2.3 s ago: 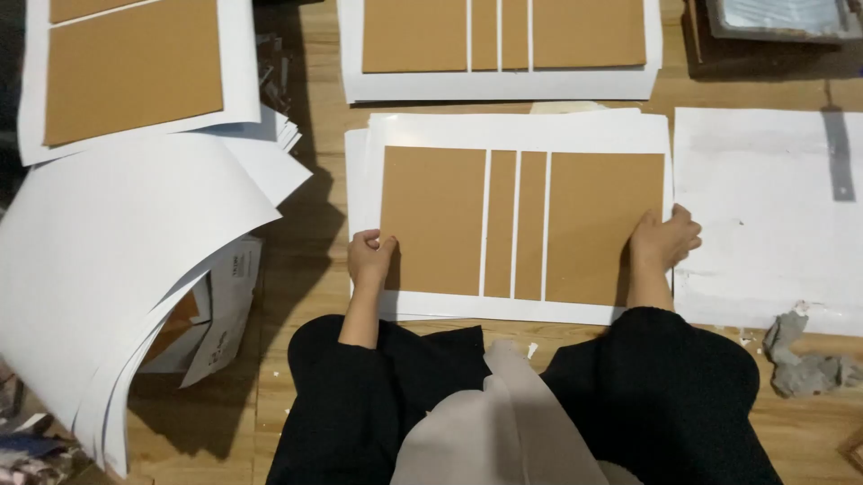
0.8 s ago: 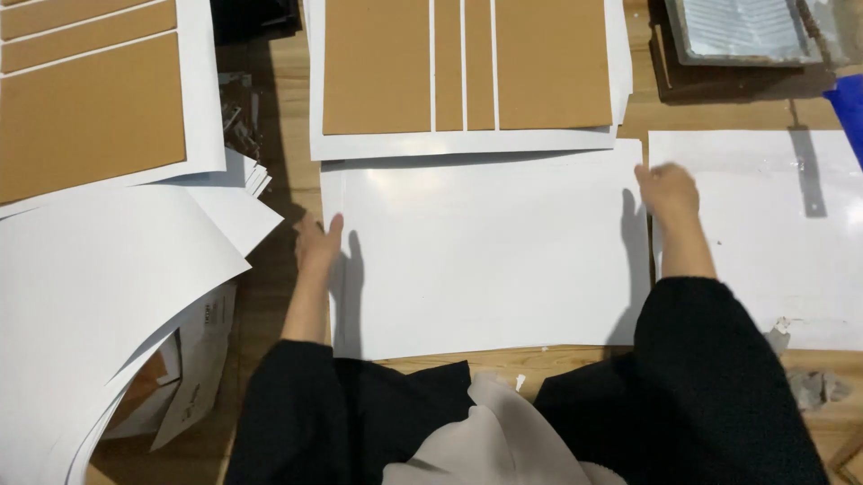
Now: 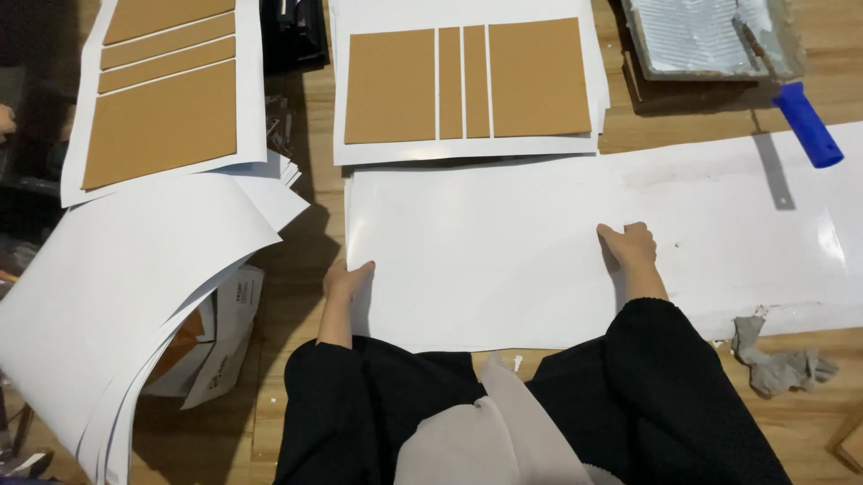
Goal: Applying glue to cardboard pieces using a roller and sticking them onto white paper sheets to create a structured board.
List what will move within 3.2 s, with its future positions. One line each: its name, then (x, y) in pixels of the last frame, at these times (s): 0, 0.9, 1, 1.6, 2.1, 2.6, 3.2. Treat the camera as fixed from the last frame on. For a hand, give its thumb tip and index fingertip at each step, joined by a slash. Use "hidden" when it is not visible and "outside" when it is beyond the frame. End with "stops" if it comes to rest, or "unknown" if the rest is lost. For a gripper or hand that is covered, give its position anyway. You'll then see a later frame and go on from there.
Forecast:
stack of white paper sheets: (485, 253) (486, 260) (490, 264) (509, 222) (512, 265) (498, 254) (484, 252)
left hand: (373, 266)/(350, 265) (374, 272)/(342, 273) (373, 268)/(345, 271) (338, 287)/(328, 265) (343, 293)/(312, 269) (364, 273)/(352, 255) (371, 260)/(349, 251)
right hand: (604, 228)/(628, 233) (601, 231)/(636, 243) (604, 235)/(646, 241) (674, 259)/(686, 236) (662, 277)/(678, 261) (633, 280)/(653, 252) (597, 255)/(627, 229)

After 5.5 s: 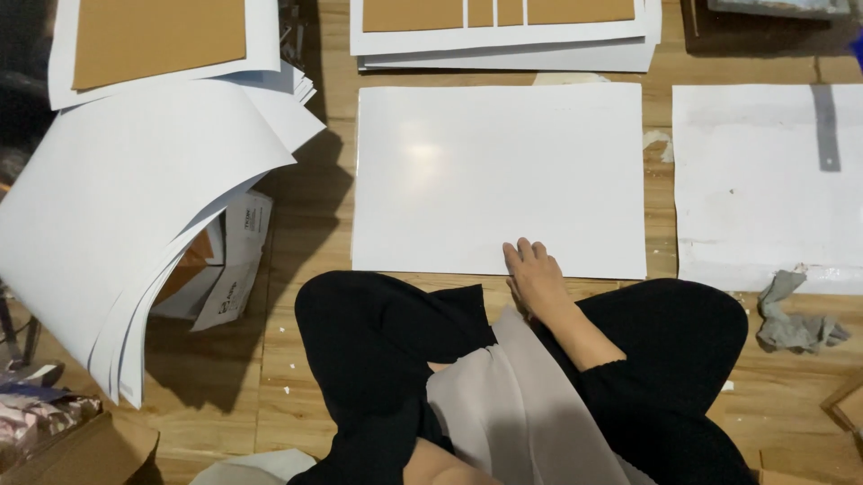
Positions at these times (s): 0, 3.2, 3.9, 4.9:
large brown cardboard panel: hidden outside (749, 137) (736, 144)
left hand: outside (834, 256)/(844, 274) (652, 210)/(641, 163) (649, 222)/(640, 166)
right hand: (513, 280)/(509, 246) outside (771, 169)/(777, 157) outside

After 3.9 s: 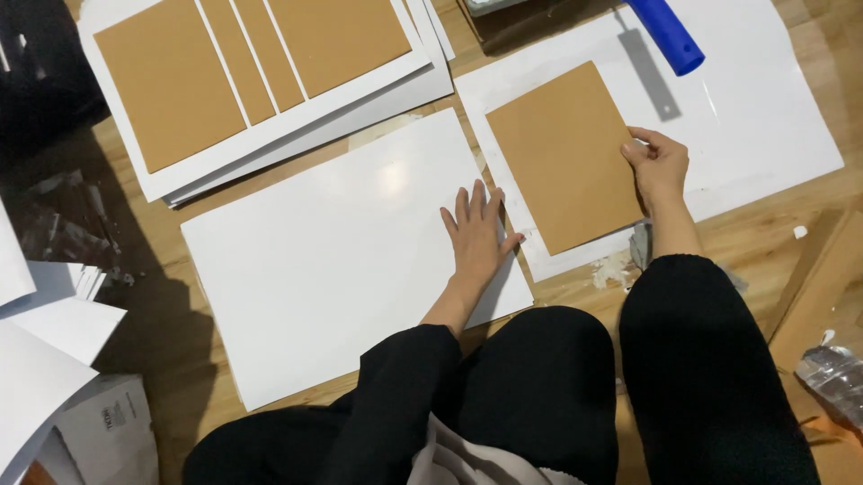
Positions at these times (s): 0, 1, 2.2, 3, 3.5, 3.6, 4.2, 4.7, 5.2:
narrow brown cardboard strip: hidden (829, 270) (624, 119) (635, 128) (625, 136) (635, 137) stops
narrow brown cardboard strip: hidden hidden (794, 283) (794, 283) (794, 283) (794, 283) (795, 250) (759, 198) (632, 139)
left hand: (524, 235)/(495, 190) (529, 244)/(498, 192) (520, 249)/(494, 191) stops
right hand: (625, 152)/(627, 136) (796, 307)/(839, 335) (645, 158)/(636, 152) (649, 165)/(648, 147) (633, 158)/(636, 151) (723, 190)/(726, 185) (796, 274)/(808, 278) (781, 216)/(780, 208) (657, 152)/(652, 148)

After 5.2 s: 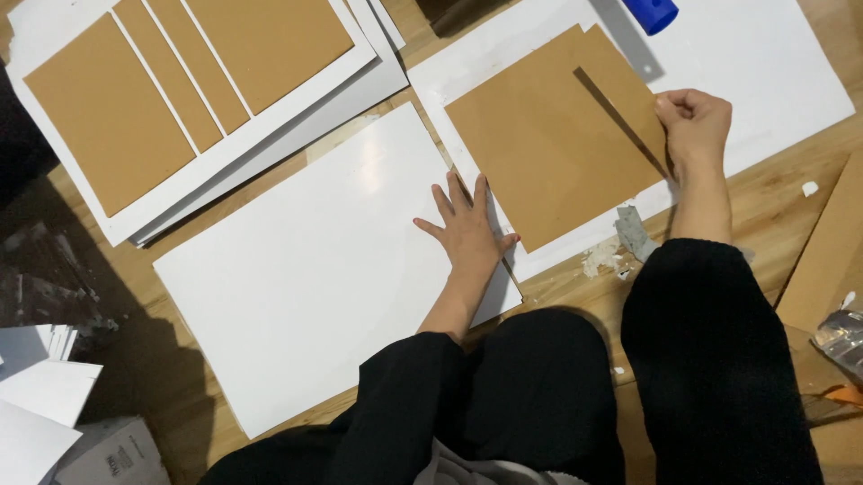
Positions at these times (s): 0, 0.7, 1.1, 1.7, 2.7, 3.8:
narrow brown cardboard strip: (627, 100) (677, 68) (634, 83) hidden (671, 98) (671, 98)
glue roller with blue handle: (650, 12) (650, 12) (650, 12) outside (716, 30) (763, 328)
left hand: (518, 239)/(480, 178) (520, 240)/(482, 178) (519, 242)/(483, 180) (521, 240)/(485, 176) (539, 236)/(518, 192) (529, 264)/(532, 251)
right hand: (663, 107)/(657, 104) (684, 98)/(692, 82) (644, 91)/(655, 69) (579, 6)/outside (719, 87)/(714, 6) (791, 387)/(752, 324)

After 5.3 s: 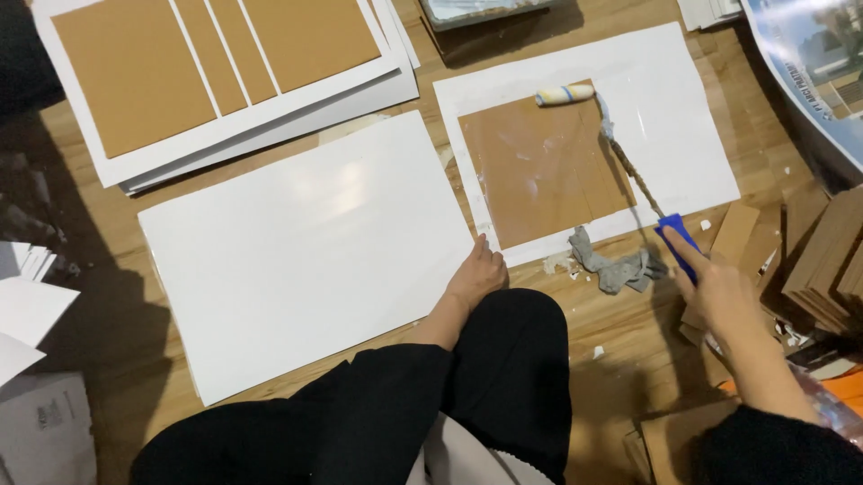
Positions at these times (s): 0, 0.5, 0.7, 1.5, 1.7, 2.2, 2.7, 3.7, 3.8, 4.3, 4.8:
glue roller with blue handle: (676, 234) (732, 311) (701, 223) (735, 270) (694, 234) (730, 329) (734, 350) (700, 363) (716, 390) (598, 242) (692, 407)
left hand: (499, 267)/(490, 262) (508, 284)/(491, 271) (501, 272)/(493, 267) (500, 282)/(491, 276) (493, 276)/(488, 273) (497, 282)/(490, 277) (495, 279)/(489, 276) stops
right hand: (674, 273)/(670, 234) (742, 353)/(733, 305) (706, 267)/(700, 223) (749, 308)/(737, 266) (701, 276)/(692, 233) (746, 377)/(728, 330) (756, 400)/(732, 350) (717, 415)/(694, 363) (748, 447)/(708, 396) (605, 287)/(589, 249) (721, 478)/(689, 415)

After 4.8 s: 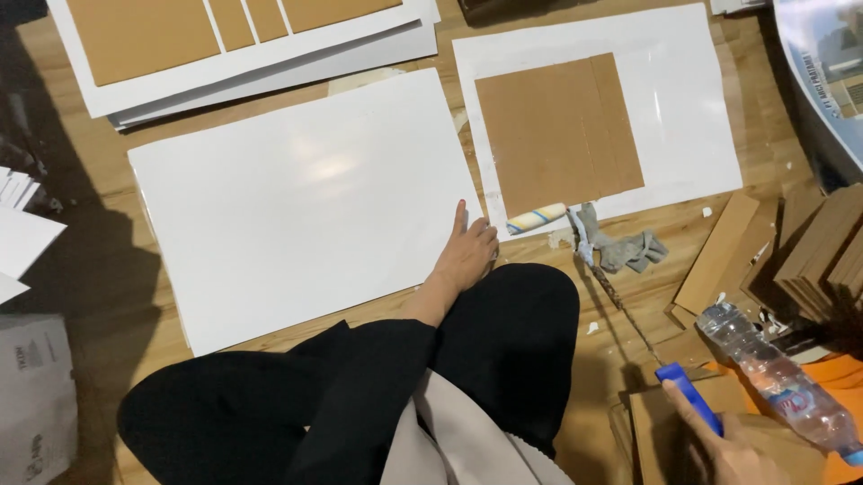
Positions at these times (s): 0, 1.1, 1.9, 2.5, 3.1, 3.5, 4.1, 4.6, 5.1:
large brown cardboard panel: (541, 140) (541, 140) (543, 138) (542, 139) (543, 143) (540, 146) (532, 132) (463, 107) (436, 97)
glue roller with blue handle: (677, 381) (621, 19) (621, 19) (663, 43) (681, 188) (701, 198) (642, 38) outside hidden
left hand: (492, 250)/(491, 243) (504, 193)/(512, 201) (507, 194)/(509, 204) (507, 196)/(512, 205) (508, 194)/(509, 203) (503, 190)/(510, 202) (505, 188)/(507, 189) (479, 171)/(474, 167) (191, 282)/(182, 270)
right hand: (700, 448)/(677, 389) (684, 137)/(677, 125) (693, 111)/(692, 114) (678, 104)/(685, 42) (697, 242)/(697, 187) (710, 252)/(717, 201) (643, 98)/(662, 38) (468, 101)/(488, 98) (416, 93)/(426, 97)

